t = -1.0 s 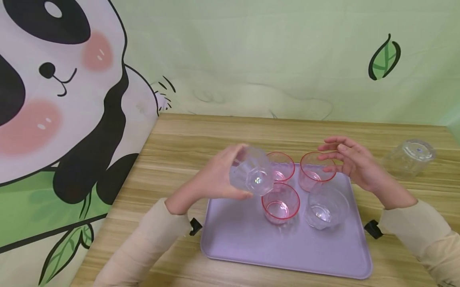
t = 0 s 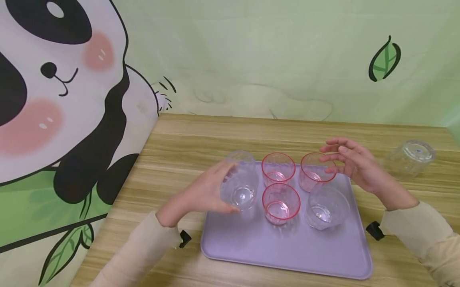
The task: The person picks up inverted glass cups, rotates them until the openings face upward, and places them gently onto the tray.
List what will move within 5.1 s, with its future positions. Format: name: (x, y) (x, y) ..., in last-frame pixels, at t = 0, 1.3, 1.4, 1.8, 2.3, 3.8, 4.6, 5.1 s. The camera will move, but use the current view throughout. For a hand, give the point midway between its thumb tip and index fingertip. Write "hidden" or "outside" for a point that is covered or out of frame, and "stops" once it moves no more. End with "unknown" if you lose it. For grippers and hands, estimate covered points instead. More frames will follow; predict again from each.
clear glass cup: (240, 191) (240, 202) stops
left hand: (235, 185) (237, 197) (237, 198) (236, 196) (236, 196) (232, 179) (230, 177) unknown
right hand: (321, 147) (322, 148) (322, 148) (325, 148) (325, 149) (334, 147) (344, 145) (352, 142)

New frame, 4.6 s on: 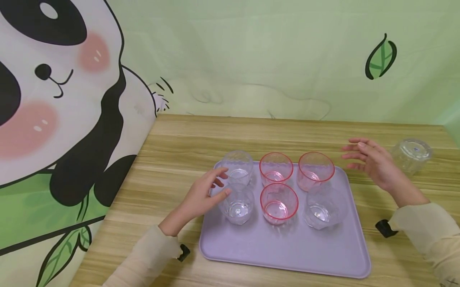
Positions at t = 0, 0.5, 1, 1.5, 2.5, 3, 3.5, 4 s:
right hand: (341, 144) (349, 141) (356, 138) (367, 137) (387, 136) (400, 135) (408, 137) (404, 138)

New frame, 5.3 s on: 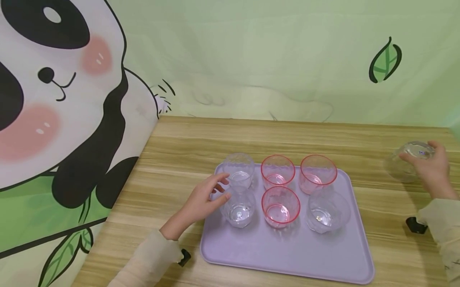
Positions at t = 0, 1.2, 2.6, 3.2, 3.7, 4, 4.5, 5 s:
clear glass cup: (410, 161) (415, 151) hidden (380, 138) (371, 139) (364, 141) (353, 144) (341, 149)
left hand: (227, 182) (227, 181) (241, 177) (251, 177) (258, 178) (262, 177) (268, 171) (270, 162)
right hand: (400, 145) (406, 137) unknown

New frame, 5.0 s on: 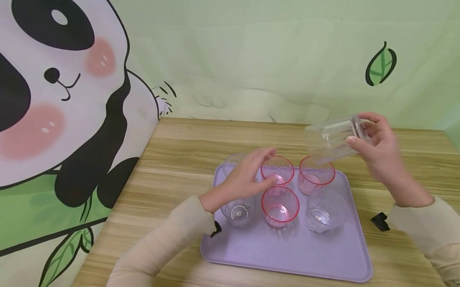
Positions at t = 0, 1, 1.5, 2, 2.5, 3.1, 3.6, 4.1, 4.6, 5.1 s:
clear glass cup: (337, 140) (320, 144) (310, 149) (302, 155) (298, 161) (290, 167) (280, 185) (268, 205) (260, 220) (260, 230)
left hand: (270, 162) (278, 152) (280, 154) (280, 158) (281, 161) (276, 166) (268, 180) (261, 197) (253, 210) (254, 222)
right hand: (340, 129) (327, 132) (318, 135) (313, 140) (310, 146) (305, 150) (313, 152) (320, 152) (321, 152) unknown

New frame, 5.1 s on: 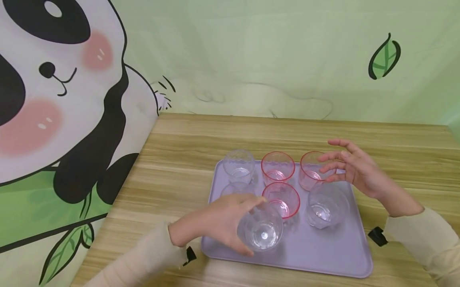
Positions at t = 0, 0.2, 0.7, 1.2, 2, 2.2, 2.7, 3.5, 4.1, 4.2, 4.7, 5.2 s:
clear glass cup: (260, 226) (260, 230) (255, 237) (246, 239) (236, 240) (234, 240) (232, 239) (233, 236) stops
left hand: (254, 219) (254, 223) (251, 230) (243, 232) (233, 232) (232, 232) (230, 232) (232, 228) (232, 226) (230, 225) (214, 185) (212, 167)

